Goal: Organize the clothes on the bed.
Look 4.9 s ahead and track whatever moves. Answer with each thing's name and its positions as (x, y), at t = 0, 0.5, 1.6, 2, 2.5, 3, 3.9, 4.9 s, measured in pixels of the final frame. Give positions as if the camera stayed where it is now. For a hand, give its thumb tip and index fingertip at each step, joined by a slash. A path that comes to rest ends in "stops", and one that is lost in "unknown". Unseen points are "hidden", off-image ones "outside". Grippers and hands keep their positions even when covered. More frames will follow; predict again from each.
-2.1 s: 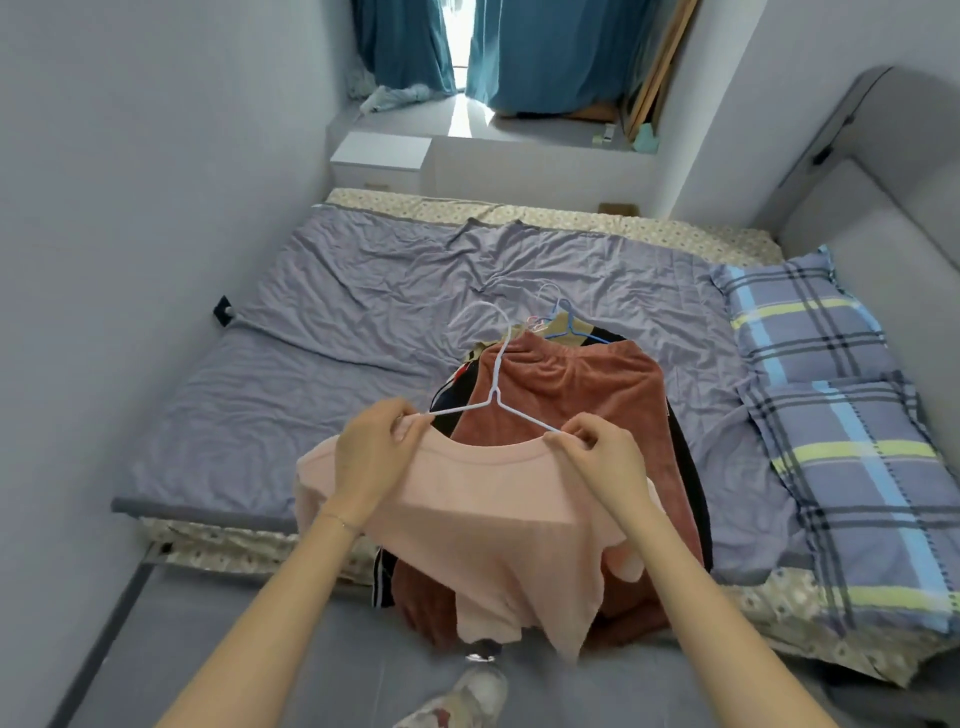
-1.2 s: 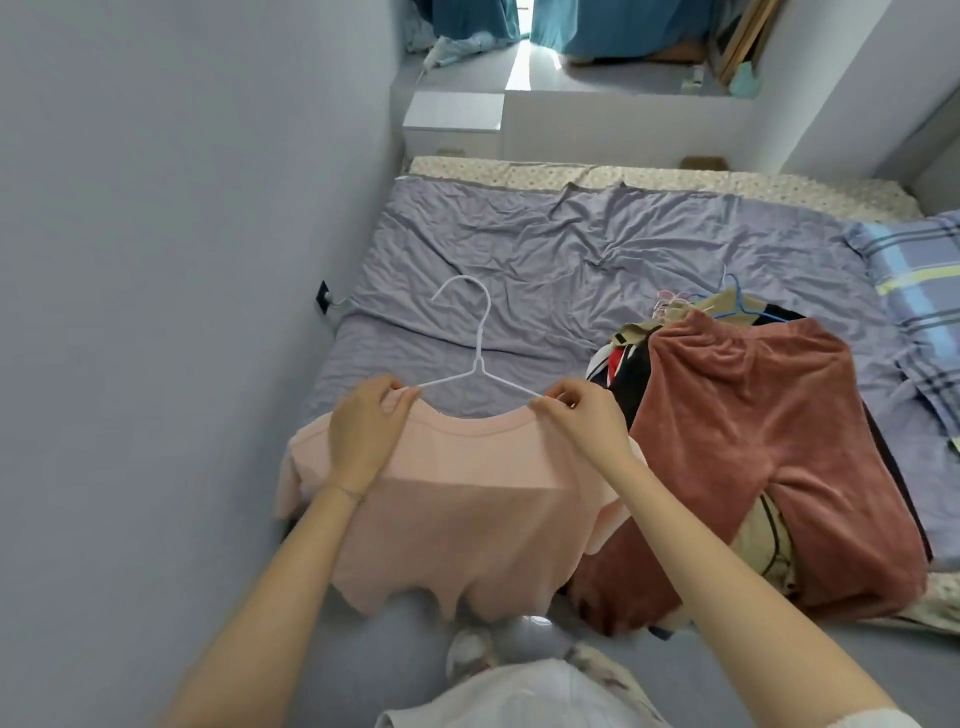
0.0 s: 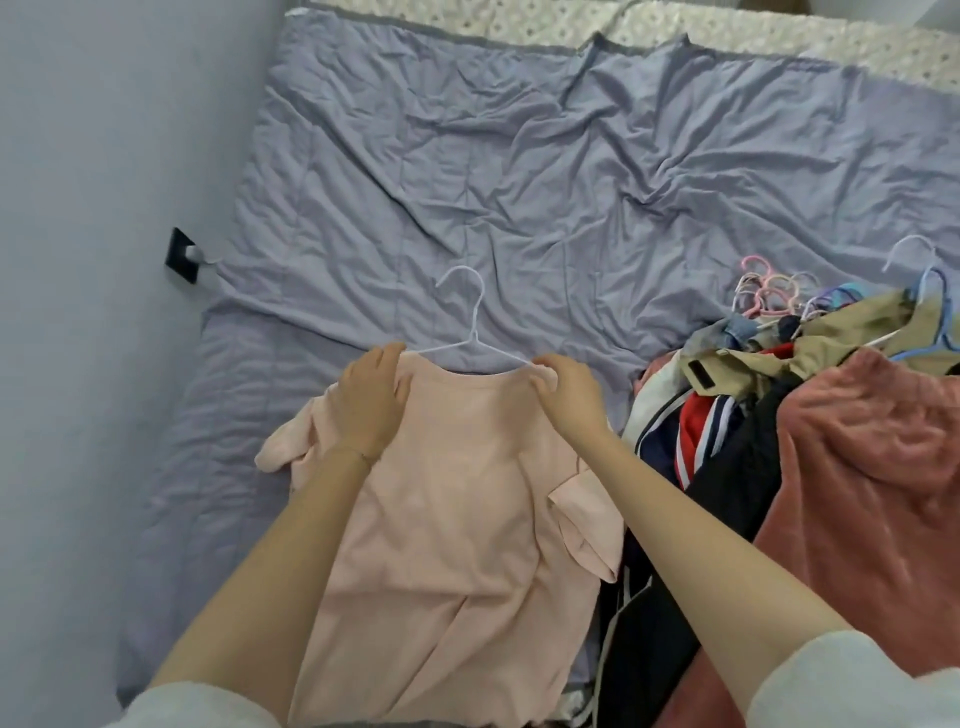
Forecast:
pink T-shirt on hanger: (458, 533) (450, 514) stops
rust velour pants on hanger: (885, 518) (885, 518) (885, 518) (885, 518) (921, 550) (896, 554) outside outside
left hand: (405, 376)/(399, 354) (401, 512)/(402, 460) outside outside (915, 408)/(902, 370) (891, 398)/(874, 399) outside outside
right hand: (537, 375)/(536, 363) (576, 539)/(595, 484) outside outside outside outside outside outside

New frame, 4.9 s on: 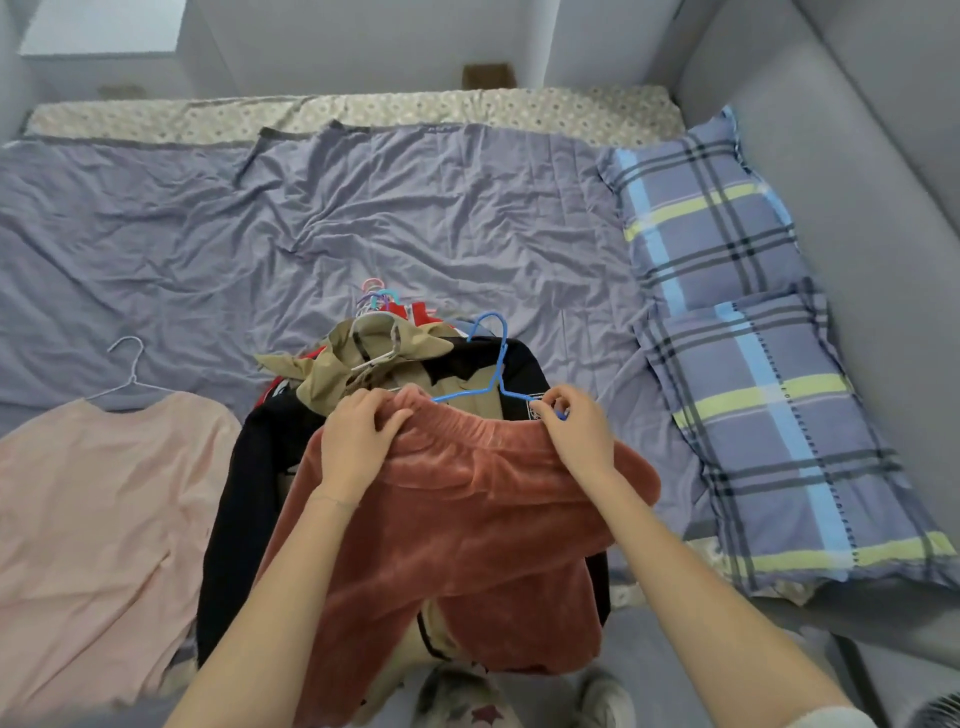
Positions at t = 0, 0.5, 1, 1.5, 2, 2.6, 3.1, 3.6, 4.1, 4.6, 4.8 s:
rust velour pants on hanger: (458, 525) (577, 530) (877, 525) (939, 478) (771, 415) (700, 432) (710, 424) stops
khaki and black jacket on hanger: (360, 375) (360, 375) (360, 375) (360, 375) (360, 375) (360, 375) (360, 375) (360, 375) (360, 375) (428, 509) (429, 506)
left hand: (406, 415)/(392, 411) (558, 406)/(539, 404) (899, 412)/(864, 408) (939, 360)/(909, 365) (713, 302)/(699, 314) (639, 342)/(633, 328) (698, 365)/(680, 338) (629, 550)/(610, 500) (387, 445)/(367, 410) (327, 367)/(315, 346) (321, 367)/(314, 348)
right hand: (534, 402)/(543, 413) (693, 398)/(704, 411) outside outside (838, 268)/(843, 274) (720, 325)/(712, 307) (784, 352)/(778, 316) (764, 522)/(752, 462) (517, 425)/(511, 376) (421, 344)/(432, 313) (419, 339)/(432, 317)

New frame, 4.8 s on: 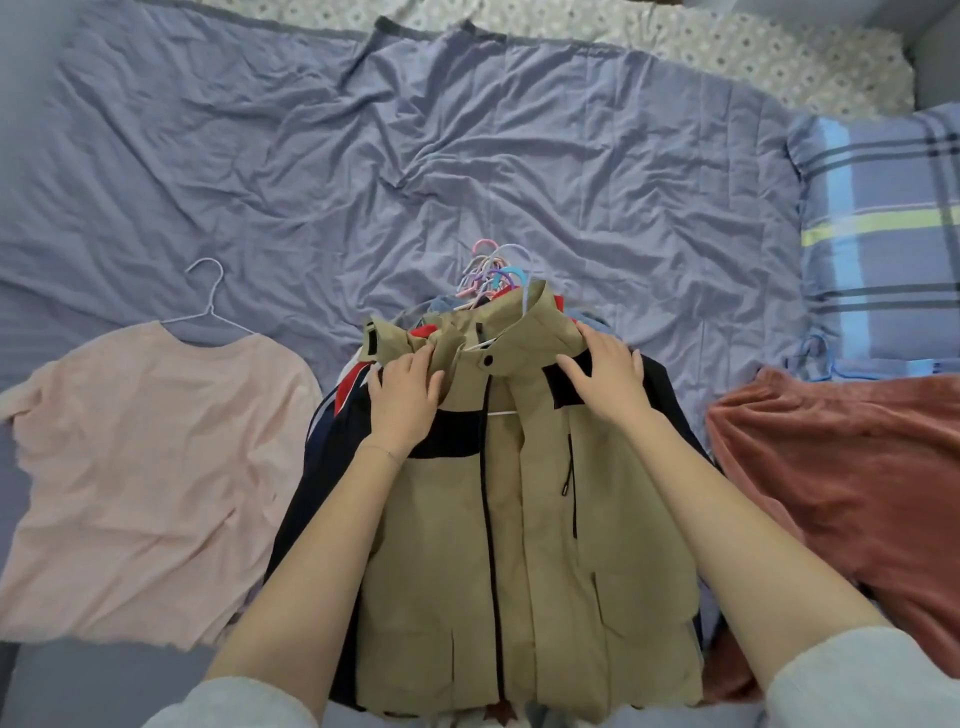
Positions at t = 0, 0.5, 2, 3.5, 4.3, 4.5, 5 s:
khaki and black jacket on hanger: (507, 518) (500, 538) outside (45, 525) (169, 474) (151, 478) (151, 478)
left hand: (437, 368)/(430, 339) (431, 401)/(428, 395) outside outside (29, 327)/(30, 305) (16, 346)/(28, 314) (19, 558)/(12, 484)
right hand: (561, 354)/(577, 324) (580, 387)/(584, 394) outside outside (145, 340)/(174, 311) (121, 358)/(148, 320) (126, 603)/(157, 525)

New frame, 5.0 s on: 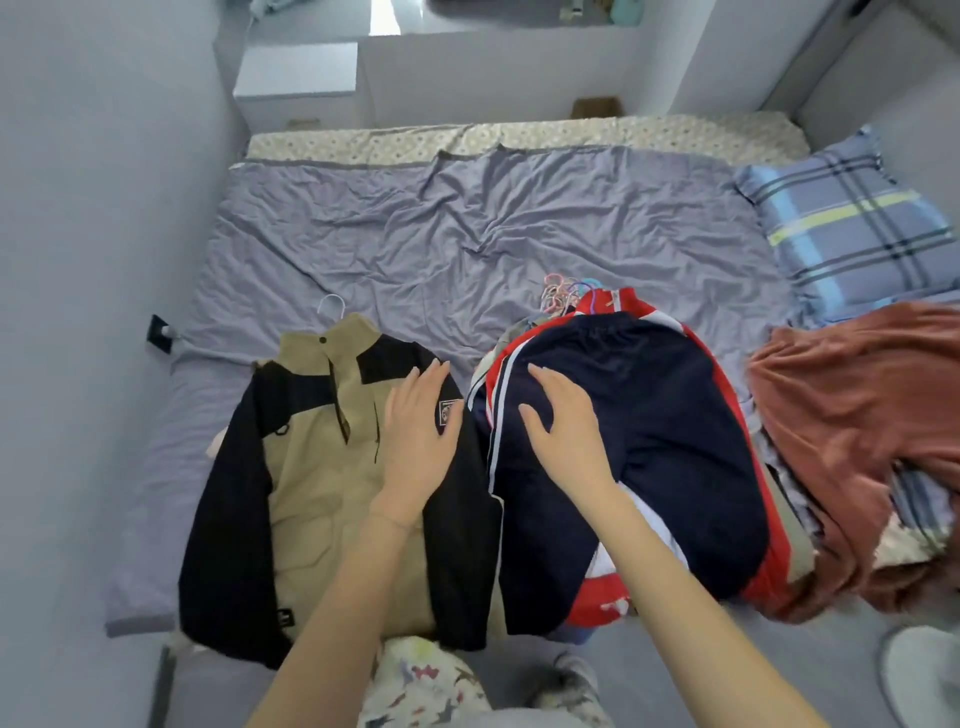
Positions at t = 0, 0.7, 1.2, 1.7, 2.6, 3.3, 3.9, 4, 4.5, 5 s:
navy track pants on hanger: (630, 428) (630, 428) (630, 428) (617, 428) (638, 435) (780, 653) outside outside outside outside
left hand: (457, 400)/(444, 364) (609, 443)/(589, 401) (606, 363)/(590, 335) (566, 347)/(546, 330) (598, 386)/(595, 393) (761, 636)/(803, 661) outside outside outside outside
right hand: (526, 407)/(531, 366) (756, 444)/(764, 393) (704, 366)/(704, 331) (637, 345)/(636, 319) (686, 359)/(696, 378) (958, 605)/(953, 629) outside outside outside outside

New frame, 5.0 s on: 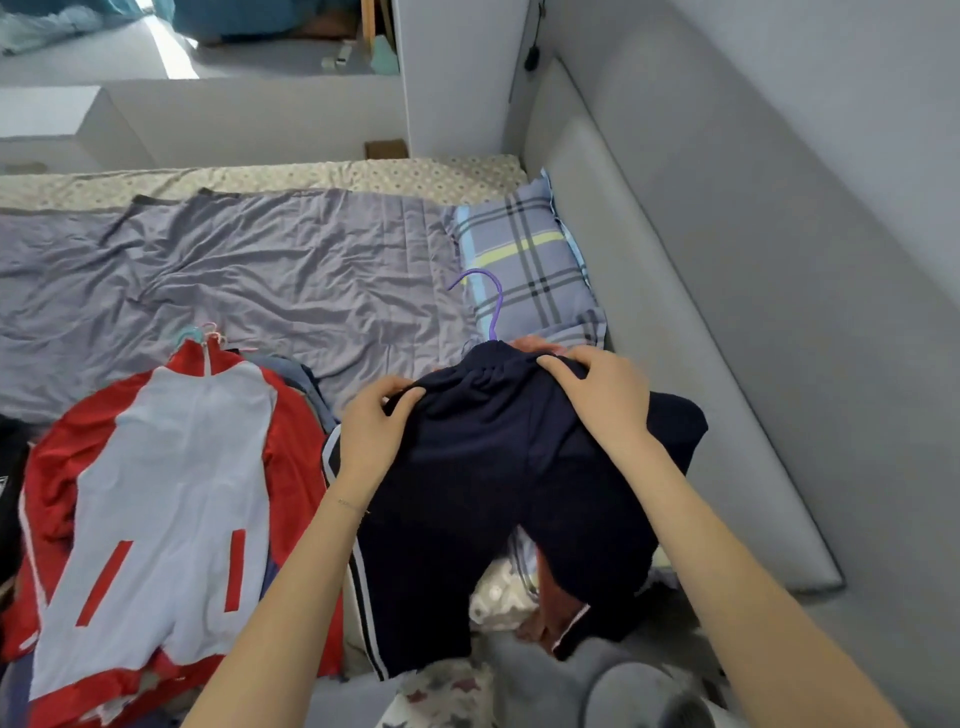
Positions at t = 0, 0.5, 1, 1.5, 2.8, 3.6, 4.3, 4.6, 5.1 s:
navy track pants on hanger: (502, 465) (494, 461) (485, 446) stops
red and white track jacket on hanger: (173, 518) (173, 518) (173, 518) (173, 518) (173, 518) (200, 491) (44, 534) outside outside
left hand: (418, 389)/(421, 394) (429, 364)/(432, 371) (407, 366)/(411, 351) (292, 467)/(291, 434) (19, 433)/(25, 406) (114, 406)/(110, 417) outside outside outside
right hand: (542, 350)/(542, 368) (502, 339)/(508, 347) (495, 349)/(496, 334) (409, 448)/(419, 414) (91, 432)/(125, 398) (195, 396)/(226, 359) (35, 445)/(70, 449) outside outside

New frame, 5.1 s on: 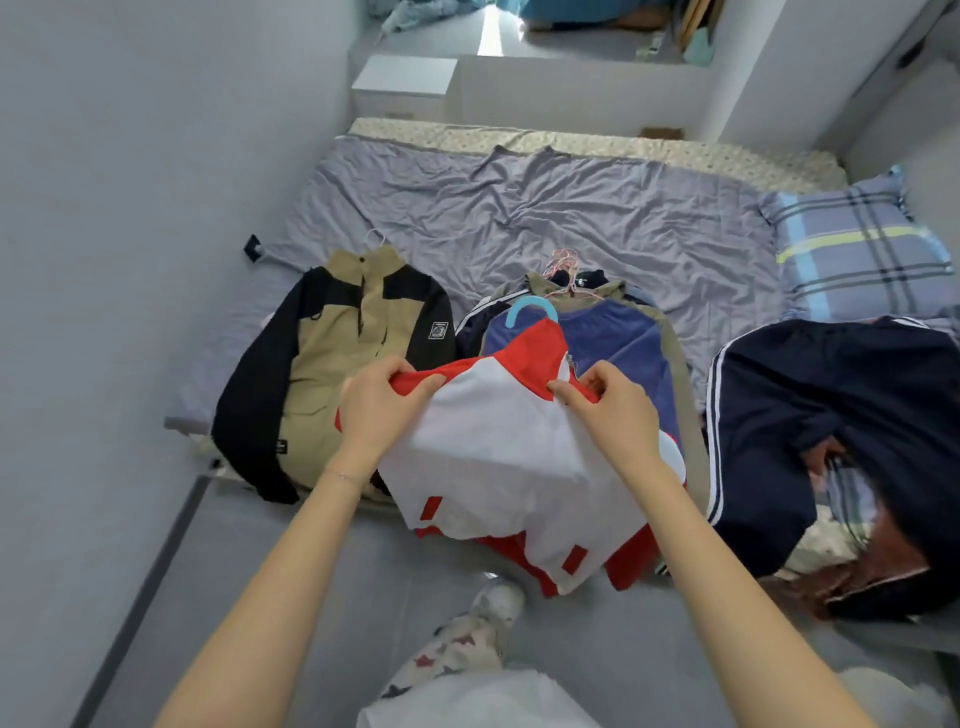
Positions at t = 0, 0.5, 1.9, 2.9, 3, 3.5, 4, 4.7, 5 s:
red and white track jacket on hanger: (502, 450) (346, 481) (346, 340) (355, 355) stops
blue pants on hanger: (622, 348) (622, 348) (622, 348) (622, 348) (622, 348) (622, 348) (622, 348) (552, 455) (552, 458)
left hand: (440, 373)/(417, 388) (273, 396)/(259, 412) (308, 263)/(307, 266) (343, 252)/(343, 233) (351, 252)/(348, 229) (446, 324)/(439, 295) (512, 324)/(502, 297) (525, 312)/(520, 305) (529, 316)/(528, 318)
right hand: (553, 379)/(584, 396) (385, 393)/(416, 401) (361, 256)/(371, 262) (400, 266)/(421, 252) (412, 271)/(436, 254) (509, 355)/(534, 326) (585, 349)/(605, 321) (590, 319)/(600, 304) (597, 313)/(607, 304)

